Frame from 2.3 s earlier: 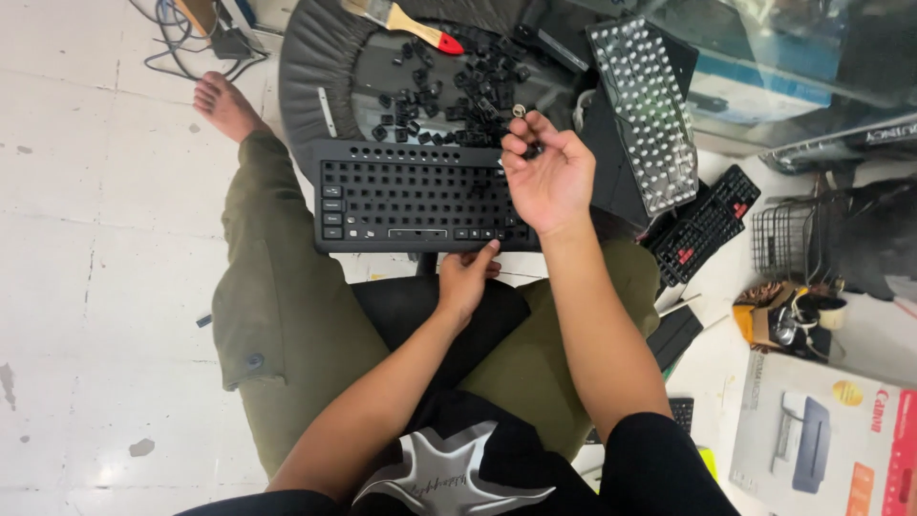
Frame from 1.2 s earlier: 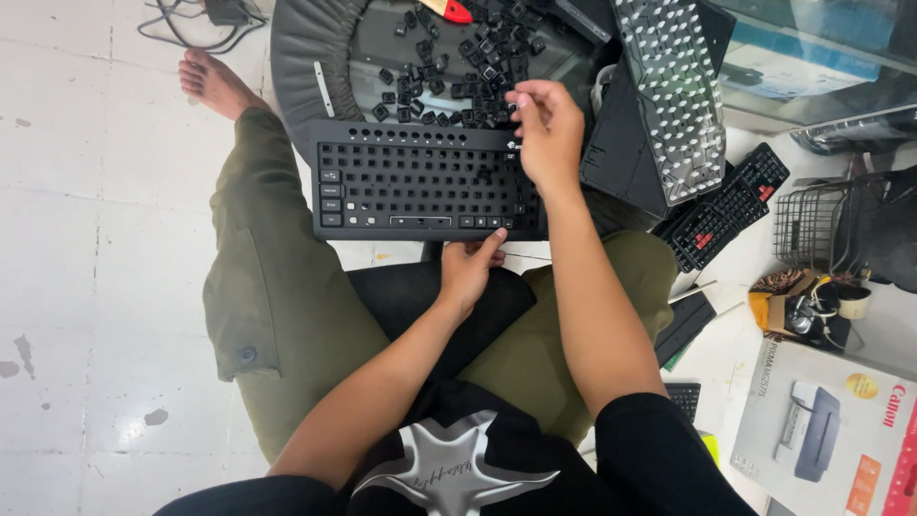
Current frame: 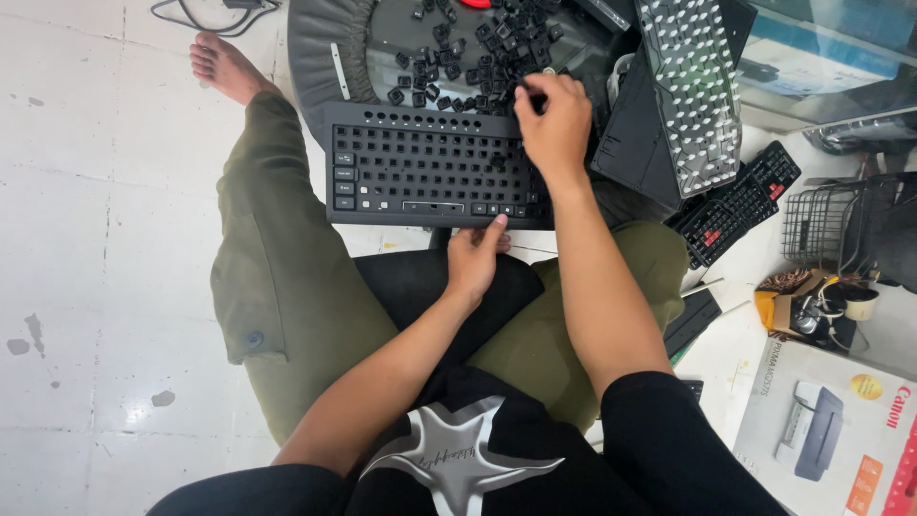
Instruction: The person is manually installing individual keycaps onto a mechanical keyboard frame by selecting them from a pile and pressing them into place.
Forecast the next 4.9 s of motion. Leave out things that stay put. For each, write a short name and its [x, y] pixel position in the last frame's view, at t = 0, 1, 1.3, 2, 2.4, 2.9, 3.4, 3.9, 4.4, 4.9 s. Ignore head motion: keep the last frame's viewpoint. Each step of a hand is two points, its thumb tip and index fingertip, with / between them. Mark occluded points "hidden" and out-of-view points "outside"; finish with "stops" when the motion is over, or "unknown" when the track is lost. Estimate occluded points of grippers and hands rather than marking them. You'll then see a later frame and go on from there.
black keycap: [536, 100] [524, 204] [496, 205] [490, 203] [490, 204] [497, 192] [504, 187] stops
right hand: [519, 90]/[525, 81] [518, 209]/[521, 192] [501, 210]/[492, 195] [499, 210]/[489, 197] [494, 210]/[487, 195] [504, 195]/[499, 186] [508, 192]/[511, 182] stops

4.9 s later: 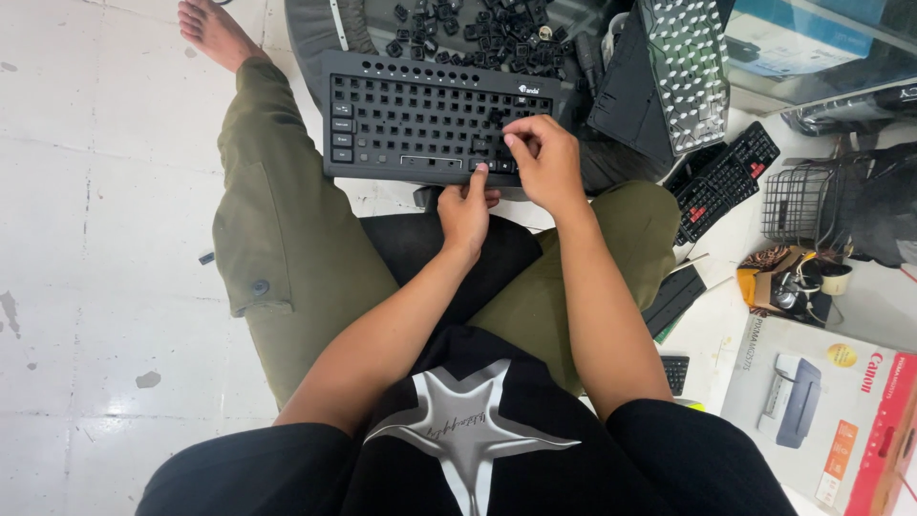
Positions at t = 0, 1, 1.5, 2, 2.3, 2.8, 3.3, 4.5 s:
black keycap: [507, 133] [486, 147] [497, 131] [504, 124] [535, 113] [492, 134] stops
right hand: [508, 137]/[504, 130] [476, 150]/[481, 135] [498, 143]/[504, 123] [502, 137]/[515, 106] [528, 120]/[534, 104] [493, 142]/[492, 121] [491, 144]/[493, 124] [491, 137]/[484, 135]

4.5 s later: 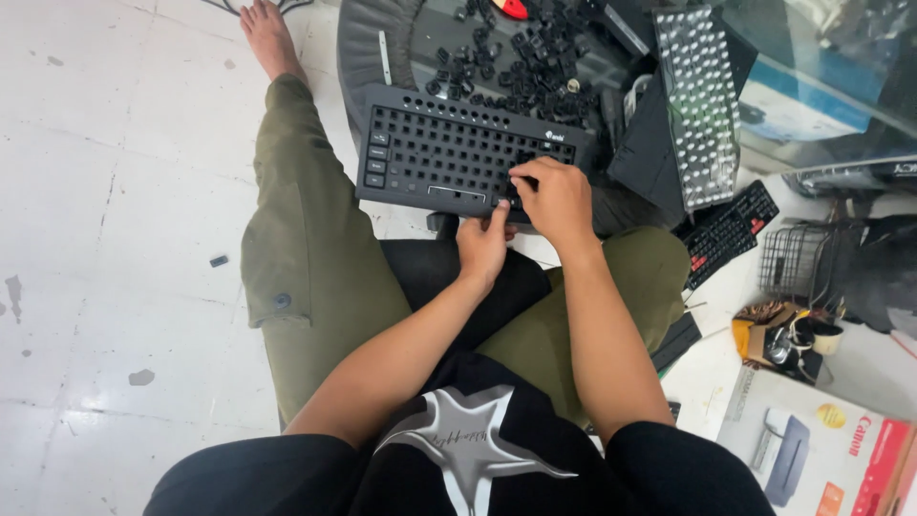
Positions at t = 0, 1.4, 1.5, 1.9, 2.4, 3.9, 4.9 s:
black keycap: hidden hidden hidden hidden [544, 33] [591, 168] [534, 177]
right hand: [519, 177]/[512, 174] [556, 93]/[567, 85] [572, 101]/[585, 95] [551, 48]/[544, 41] [540, 38]/[538, 23] [584, 173]/[595, 158] [530, 181]/[539, 168]

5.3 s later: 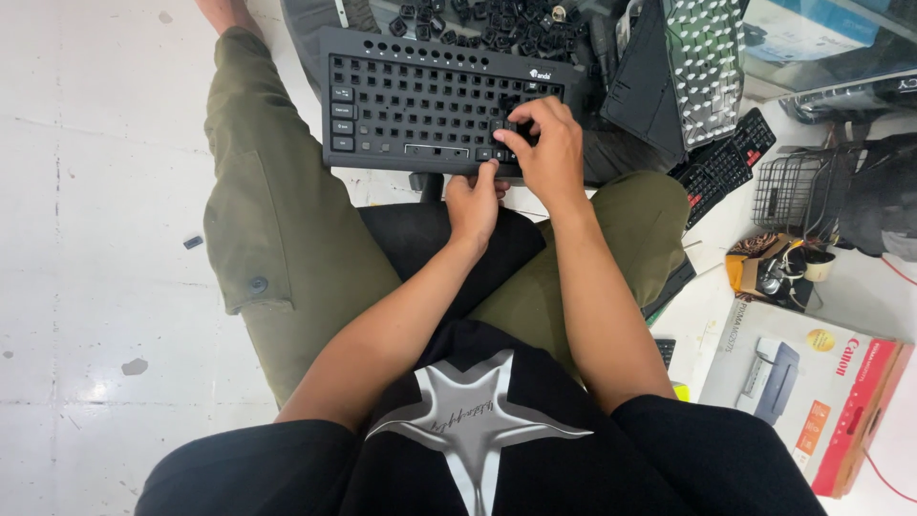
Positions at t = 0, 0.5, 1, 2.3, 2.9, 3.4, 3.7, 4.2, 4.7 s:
black keycap: hidden hidden hidden hidden hidden outside [577, 12] [544, 119] [532, 128]
right hand: [499, 134]/[515, 121] [514, 137]/[516, 124] [513, 133]/[513, 128] [511, 129]/[506, 124] [538, 80]/[531, 71] outside [581, 19]/[579, 10] [544, 122]/[552, 115] [534, 129]/[529, 121]

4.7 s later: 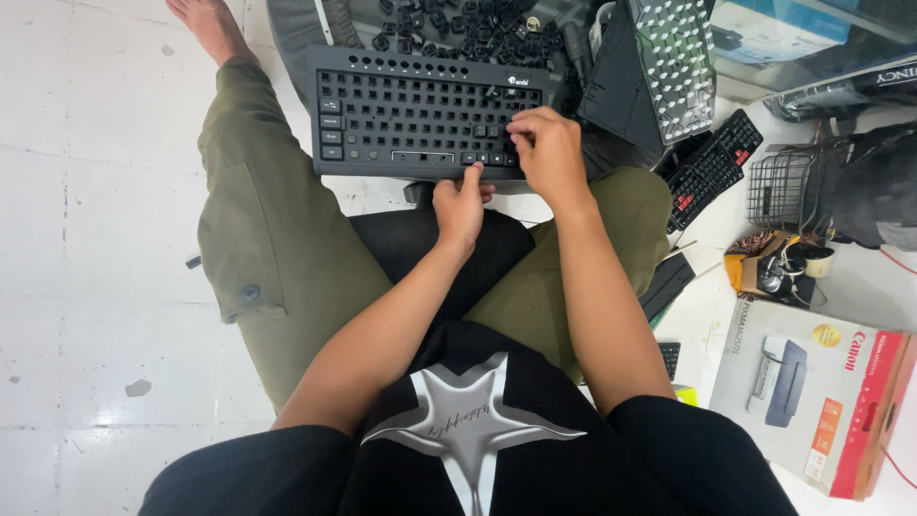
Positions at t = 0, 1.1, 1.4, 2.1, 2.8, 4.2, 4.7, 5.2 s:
black keycap: [512, 133] [530, 126] [518, 129] [509, 131] stops

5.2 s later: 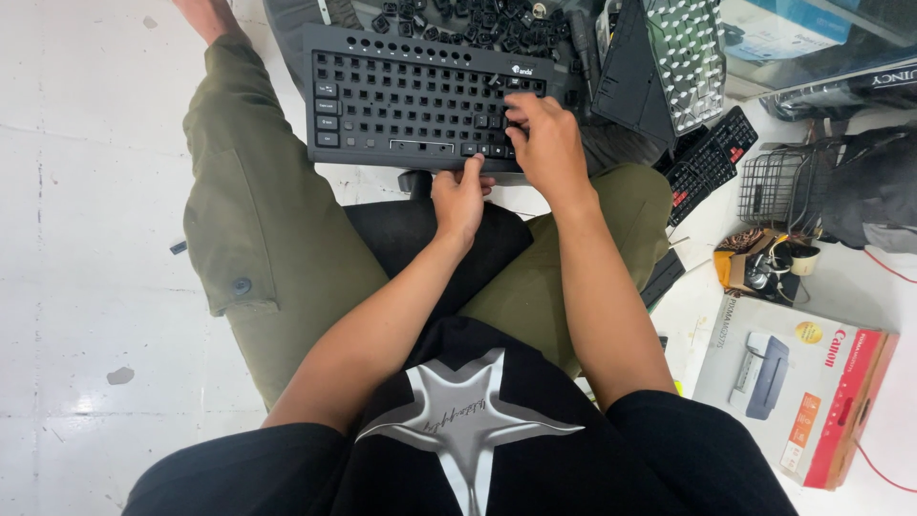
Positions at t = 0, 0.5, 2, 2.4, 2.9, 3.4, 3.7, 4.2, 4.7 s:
black keycap: hidden hidden hidden hidden outside [542, 115] [533, 129] [497, 139] [506, 131]
right hand: [513, 131]/[506, 106] [514, 126]/[514, 108] outside outside outside [552, 132]/[547, 107] [532, 139]/[542, 115] [497, 147]/[494, 132] [505, 140]/[514, 120]

